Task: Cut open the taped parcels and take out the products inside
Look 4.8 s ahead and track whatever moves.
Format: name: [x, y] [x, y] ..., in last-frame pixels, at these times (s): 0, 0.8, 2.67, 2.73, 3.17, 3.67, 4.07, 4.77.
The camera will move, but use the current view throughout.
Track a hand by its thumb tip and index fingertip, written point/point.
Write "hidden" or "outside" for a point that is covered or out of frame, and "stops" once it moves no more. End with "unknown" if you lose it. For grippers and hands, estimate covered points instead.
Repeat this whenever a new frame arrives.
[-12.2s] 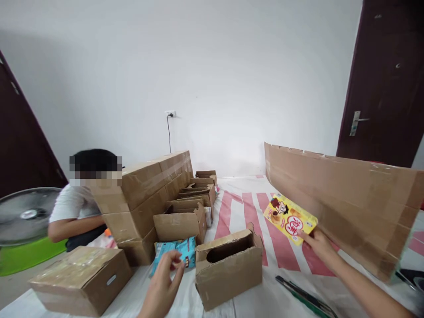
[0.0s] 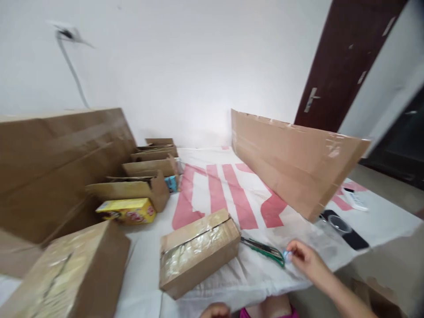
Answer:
taped cardboard parcel: [199, 253] [199, 253] [203, 250] [202, 251] [203, 265] [202, 266] [197, 273] [206, 273]
green utility knife: [264, 250] hidden [254, 246] [254, 247] [240, 246] [211, 246] [188, 254] [188, 247]
small blue and white sticker: [288, 256] outside hidden hidden hidden hidden hidden hidden

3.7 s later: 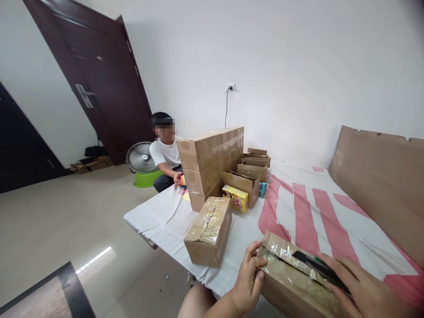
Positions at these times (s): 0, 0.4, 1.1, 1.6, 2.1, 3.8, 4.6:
taped cardboard parcel: [299, 281] [295, 284] [304, 292] [301, 290] [306, 290] [313, 295] [300, 289]
green utility knife: [323, 270] [295, 259] [295, 252] [317, 265] [323, 277] hidden hidden
left hand: [261, 274]/[267, 264] [260, 274]/[267, 263] [260, 271]/[267, 262] [260, 272]/[267, 263] [261, 272]/[268, 262] [277, 289]/[274, 266] [268, 265]/[273, 274]
right hand: [330, 279]/[320, 257] [296, 258]/[286, 245] [287, 252]/[274, 236] [297, 271]/[285, 255] [327, 279]/[311, 267] [362, 313]/[356, 300] [316, 288]/[304, 266]

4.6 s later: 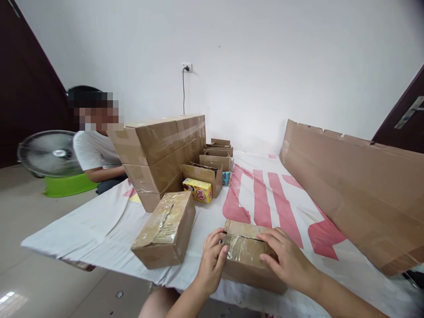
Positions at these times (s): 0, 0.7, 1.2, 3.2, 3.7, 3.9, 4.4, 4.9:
green utility knife: hidden hidden [322, 295] hidden [277, 262] [277, 260] [275, 255] [254, 237]
left hand: [228, 246]/[233, 252] [228, 244]/[232, 256] [227, 243]/[230, 255] [237, 252]/[235, 254] [237, 255]/[234, 256] [237, 251]/[235, 254] stops
right hand: [265, 252]/[256, 238] [263, 253]/[256, 243] [278, 250]/[267, 240] unknown

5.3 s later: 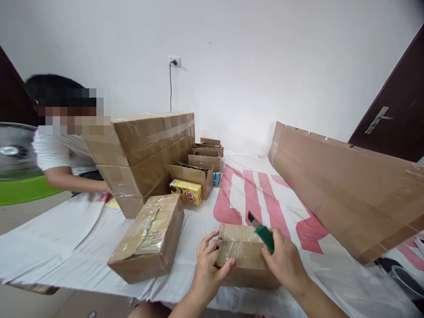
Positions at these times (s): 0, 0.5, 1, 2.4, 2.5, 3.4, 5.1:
taped cardboard parcel: [247, 256] [253, 258] [253, 258] [253, 260] [255, 263] [255, 255] hidden
green utility knife: [263, 233] [311, 284] [308, 302] [294, 254] [292, 254] [286, 237] [265, 246]
left hand: [232, 257]/[228, 264] [232, 258]/[229, 261] [232, 263]/[231, 259] [220, 266]/[232, 250] [230, 273]/[238, 239] [237, 231]/[238, 230] unknown
right hand: [272, 243]/[267, 234] [324, 299]/[312, 286] [312, 315]/[307, 310] [300, 260]/[287, 244] [300, 260]/[286, 245] [295, 241]/[281, 229] [275, 257]/[266, 237]

